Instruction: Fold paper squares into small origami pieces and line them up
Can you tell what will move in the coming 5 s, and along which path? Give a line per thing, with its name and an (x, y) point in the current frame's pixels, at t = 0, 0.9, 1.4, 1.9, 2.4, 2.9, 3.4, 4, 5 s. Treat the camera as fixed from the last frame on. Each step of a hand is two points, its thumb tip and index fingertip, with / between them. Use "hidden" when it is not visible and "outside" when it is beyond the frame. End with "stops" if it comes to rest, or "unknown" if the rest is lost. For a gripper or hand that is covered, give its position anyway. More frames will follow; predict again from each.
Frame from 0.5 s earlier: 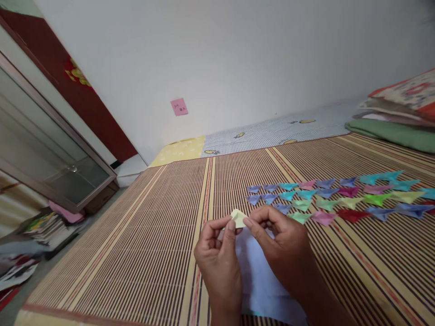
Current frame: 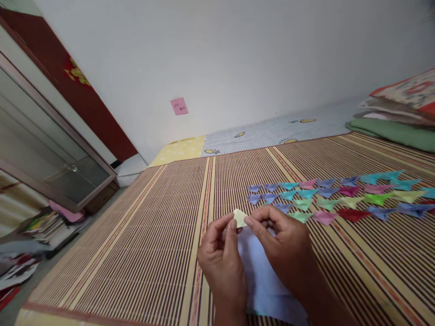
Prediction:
pale yellow origami paper: (239, 218) (241, 221) (241, 221) (251, 225) (257, 232) (248, 221) (243, 224) stops
left hand: (233, 220)/(231, 215) (234, 220)/(233, 214) (234, 219)/(233, 214) (257, 223)/(258, 233) (253, 224)/(261, 241) (243, 220)/(249, 235) (237, 220)/(241, 227) (237, 221)/(243, 228) (235, 217)/(236, 219)
right hand: (249, 216)/(253, 228) (249, 217)/(250, 219) (251, 218)/(250, 230) (253, 214)/(258, 227) (252, 218)/(257, 232) (247, 225)/(255, 243) (252, 218)/(255, 235) (248, 221)/(252, 238) (247, 226)/(240, 222)

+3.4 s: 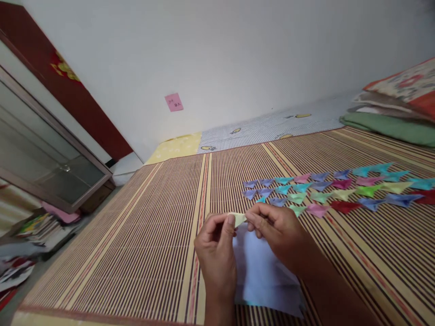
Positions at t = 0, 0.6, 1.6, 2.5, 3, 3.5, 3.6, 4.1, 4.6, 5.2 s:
pale yellow origami paper: (239, 219) (238, 220) (236, 221) (241, 216) (238, 217) (237, 216) (237, 215) (241, 223) (253, 231) (256, 221)
left hand: (232, 215)/(236, 222) (232, 216)/(238, 223) (231, 213)/(231, 215) (244, 223)/(238, 216) (236, 219)/(233, 213) (237, 217)/(230, 210) (237, 216)/(234, 210) (240, 216)/(247, 221) (256, 219)/(257, 234) (264, 220)/(270, 236)
right hand: (247, 212)/(250, 229) (243, 216)/(247, 232) (243, 220)/(235, 217) (248, 215)/(239, 213) (246, 216)/(241, 216) (243, 213)/(243, 212) (242, 213)/(242, 213) (245, 212)/(240, 222) (247, 212)/(250, 225) (254, 205)/(259, 223)

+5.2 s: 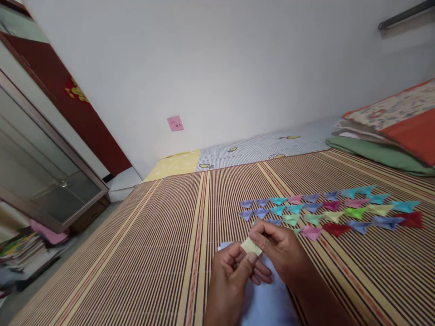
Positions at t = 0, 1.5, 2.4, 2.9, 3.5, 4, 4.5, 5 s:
pale yellow origami paper: (251, 247) (238, 250) (230, 245) (231, 248) (235, 242) (234, 236) (238, 239) (237, 238)
left hand: (259, 246)/(266, 263) (236, 240)/(245, 251) (231, 238)/(237, 247) (232, 238)/(235, 250) (235, 241)/(232, 227) (233, 240)/(232, 243) (237, 241)/(237, 246) (237, 239)/(233, 243)
right hand: (249, 230)/(255, 249) (242, 239)/(242, 251) (236, 253)/(234, 260) (236, 255)/(232, 260) (240, 237)/(240, 248) (243, 235)/(243, 239) (244, 239)/(249, 248) (243, 238)/(248, 243)

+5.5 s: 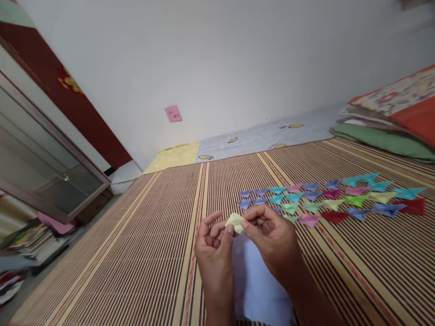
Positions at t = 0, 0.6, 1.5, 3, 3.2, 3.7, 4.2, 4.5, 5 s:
left hand: (232, 223)/(223, 217) (227, 223)/(231, 231) (238, 226)/(237, 236) (230, 229)/(240, 222) (230, 229)/(234, 221) (235, 233)/(234, 219) (236, 229)/(235, 217) (234, 227)/(235, 217) (234, 228)/(239, 218)
right hand: (241, 219)/(245, 220) (240, 222)/(242, 231) (240, 225)/(244, 236) (244, 227)/(236, 224) (242, 228)/(235, 230) (237, 230)/(236, 235) (240, 226)/(238, 232) (239, 225)/(238, 231) (240, 221)/(242, 229)

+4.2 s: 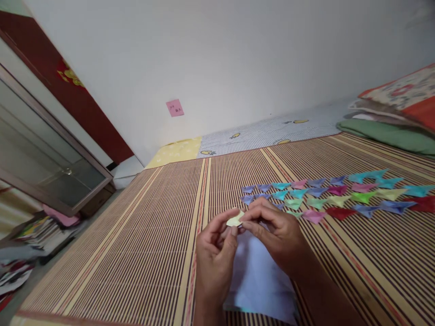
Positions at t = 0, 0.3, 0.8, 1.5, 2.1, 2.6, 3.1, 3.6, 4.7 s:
pale yellow origami paper: (235, 220) (235, 220) (236, 220) (237, 215) (236, 215) (233, 213) (235, 215) (243, 224) (248, 230)
left hand: (239, 224)/(238, 211) (238, 221)/(238, 212) (237, 223)/(242, 213) (235, 220)/(234, 220) (232, 217)/(231, 218) (232, 217)/(231, 218) (237, 223)/(239, 223) (241, 231)/(250, 230) (246, 238)/(258, 235)
right hand: (244, 221)/(242, 226) (242, 220)/(242, 225) (244, 216)/(245, 223) (243, 217)/(243, 226) (240, 217)/(242, 220) (242, 218)/(240, 215) (244, 219)/(242, 217) (248, 230)/(249, 226) (251, 240)/(251, 231)

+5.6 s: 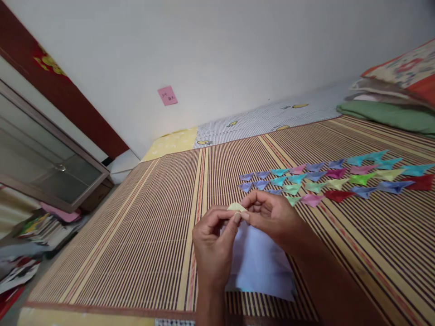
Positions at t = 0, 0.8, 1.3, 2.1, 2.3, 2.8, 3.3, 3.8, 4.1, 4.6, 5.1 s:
pale yellow origami paper: (237, 209) (236, 210) (229, 209) (237, 208) (237, 209) (236, 209) (236, 206) (234, 208) (235, 211) (236, 218) (237, 212)
left hand: (240, 214)/(243, 217) (240, 211)/(238, 211) (235, 209)/(233, 215) (240, 210)/(243, 223) (239, 211)/(241, 226) (238, 209)/(241, 227) (237, 208)/(241, 222) (232, 208)/(229, 208) (233, 210)/(233, 212) (239, 212)/(241, 218) (235, 207)/(237, 211)
right hand: (240, 214)/(241, 210) (239, 212)/(240, 210) (241, 208)/(242, 217) (243, 207)/(247, 213) (240, 210)/(243, 215) (240, 210)/(245, 218) (239, 208)/(244, 217) (239, 210)/(242, 218) (246, 206)/(242, 207) (243, 209)/(242, 217) (248, 204)/(249, 209)

